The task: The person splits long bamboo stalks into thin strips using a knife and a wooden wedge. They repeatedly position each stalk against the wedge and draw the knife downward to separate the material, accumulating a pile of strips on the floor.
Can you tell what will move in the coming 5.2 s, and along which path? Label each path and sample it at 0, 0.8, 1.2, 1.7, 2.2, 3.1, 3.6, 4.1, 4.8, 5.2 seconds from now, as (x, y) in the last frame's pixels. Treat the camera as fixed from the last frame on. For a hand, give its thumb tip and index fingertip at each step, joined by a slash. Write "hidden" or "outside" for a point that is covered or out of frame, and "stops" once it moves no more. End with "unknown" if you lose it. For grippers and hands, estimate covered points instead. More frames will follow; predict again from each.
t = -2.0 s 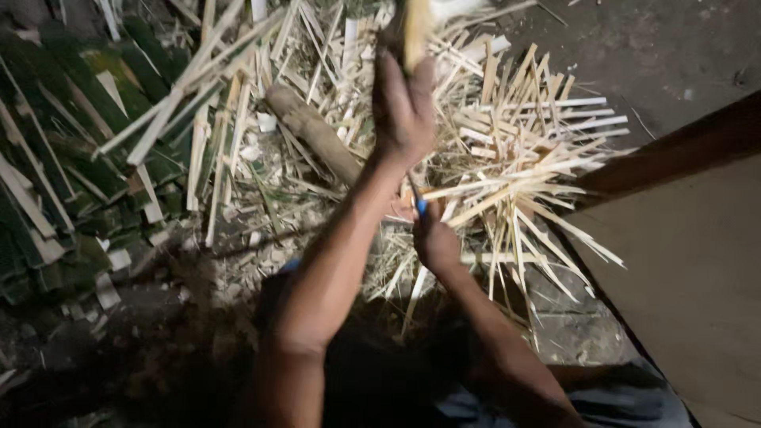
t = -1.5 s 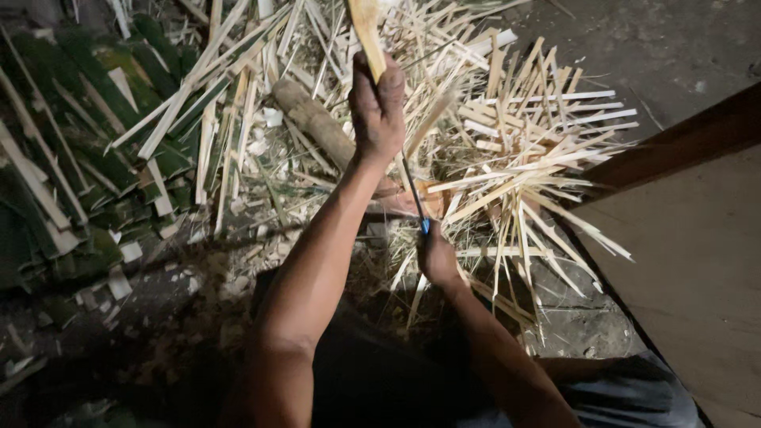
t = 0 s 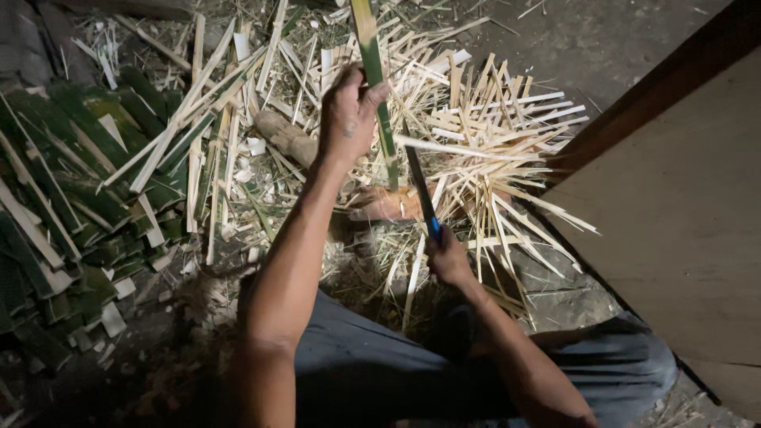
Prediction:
blue-handled knife: (423, 196) (394, 167) (389, 155) (381, 158) (387, 170) (397, 148) (401, 190) (397, 191) (396, 190) (411, 209)
green-backed bamboo strip: (376, 81) (340, 88) (334, 78) (315, 86) (323, 81) (353, 79) (346, 78) (322, 71) (316, 74) (338, 73)
left hand: (386, 81)/(385, 75) (331, 61)/(331, 32) (333, 74)/(345, 57) (314, 66)/(321, 52) (321, 65)/(322, 50) (357, 59)/(359, 41) (354, 64)/(357, 46) (334, 70)/(348, 65) (321, 77)/(330, 66) (332, 61)/(340, 33)
right hand: (429, 241)/(433, 237) (409, 214)/(415, 196) (405, 221)/(412, 204) (399, 219)/(403, 202) (404, 222)/(410, 206) (418, 219)/(414, 198) (402, 220)/(411, 214) (405, 227)/(410, 216) (409, 240)/(415, 228) (416, 239)/(424, 235)

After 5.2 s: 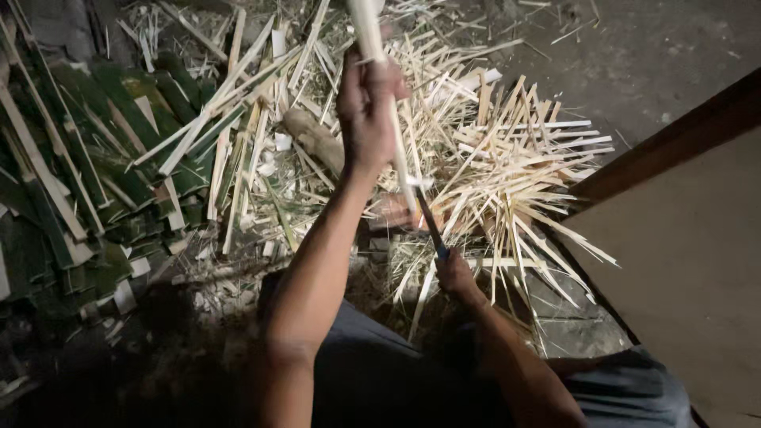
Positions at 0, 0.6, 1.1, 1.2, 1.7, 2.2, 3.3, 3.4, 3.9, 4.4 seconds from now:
blue-handled knife: (430, 224) (440, 167) (426, 193) (425, 194) (426, 202) (428, 235) (394, 192) (375, 182) (250, 216) (172, 227)
green-backed bamboo strip: (383, 89) (411, 80) (414, 85) (406, 88) (417, 102) (400, 113) (322, 117) (295, 104) (126, 168) outside
left hand: (379, 78)/(388, 51) (426, 75)/(407, 27) (416, 73)/(406, 37) (414, 70)/(419, 43) (426, 103)/(429, 94) (406, 113)/(406, 101) (339, 133)/(324, 127) (324, 130)/(309, 124) (223, 234)/(206, 232) (54, 223)/(38, 231)
right hand: (433, 254)/(441, 251) (453, 216)/(460, 199) (431, 221)/(443, 207) (427, 221)/(437, 211) (431, 225)/(443, 220) (432, 264)/(442, 256) (410, 246)/(417, 243) (398, 242)/(404, 242) (296, 264)/(304, 261) (226, 269)/(235, 265)

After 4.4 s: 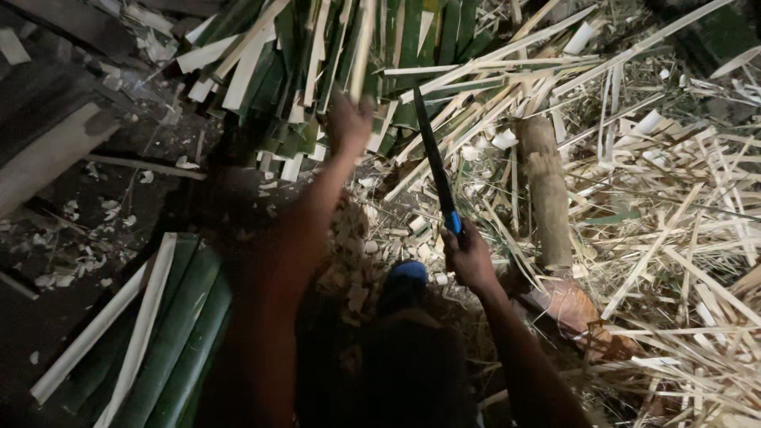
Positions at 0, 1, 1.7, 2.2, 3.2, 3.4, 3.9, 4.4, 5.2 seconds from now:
blue-handled knife: (436, 169) (454, 166) (550, 201) (551, 298) (624, 331) (683, 322) (722, 249) (641, 240) (604, 314)
green-backed bamboo strip: (363, 45) (432, 32) stops
pale bamboo strip: (497, 53) (493, 60) (534, 150) (555, 211) (688, 162) (657, 159) (658, 183) (629, 154) (663, 162)
left hand: (369, 103)/(353, 99) (411, 117)/(390, 108) (498, 236)/(506, 242) (520, 231)/(506, 231) outside (754, 216)/(753, 228) (743, 255)/(714, 259) (733, 215)/(725, 212) (755, 218)/outside
right hand: (443, 232)/(448, 234) (453, 212)/(458, 214) (519, 238)/(516, 243) (536, 331)/(548, 326) (599, 387)/(615, 382) (633, 388)/(659, 376) (649, 341)/(662, 338) (600, 321)/(615, 320) (585, 351)/(592, 348)

